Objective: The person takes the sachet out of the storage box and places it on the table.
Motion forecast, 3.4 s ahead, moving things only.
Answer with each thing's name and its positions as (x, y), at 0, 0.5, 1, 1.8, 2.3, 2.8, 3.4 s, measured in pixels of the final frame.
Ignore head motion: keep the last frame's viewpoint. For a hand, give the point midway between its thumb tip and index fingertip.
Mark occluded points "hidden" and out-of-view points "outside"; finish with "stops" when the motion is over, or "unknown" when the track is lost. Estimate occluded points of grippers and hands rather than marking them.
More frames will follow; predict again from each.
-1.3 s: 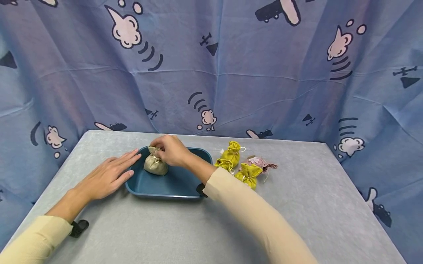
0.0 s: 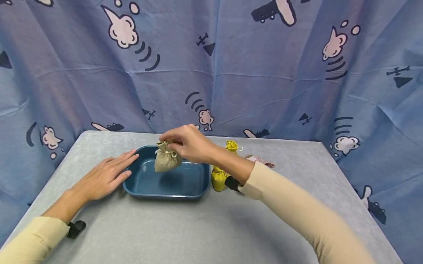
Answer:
beige drawstring sachet: (167, 158) (193, 154) (223, 150) (268, 154) (281, 166) (278, 177) hidden
right hand: (171, 144) (200, 138) (234, 135) (286, 141) (299, 152) (294, 163) unknown

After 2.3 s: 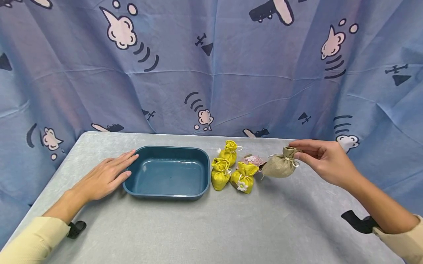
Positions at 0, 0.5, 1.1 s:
beige drawstring sachet: (280, 165) (277, 176) hidden
right hand: (298, 151) (293, 162) unknown

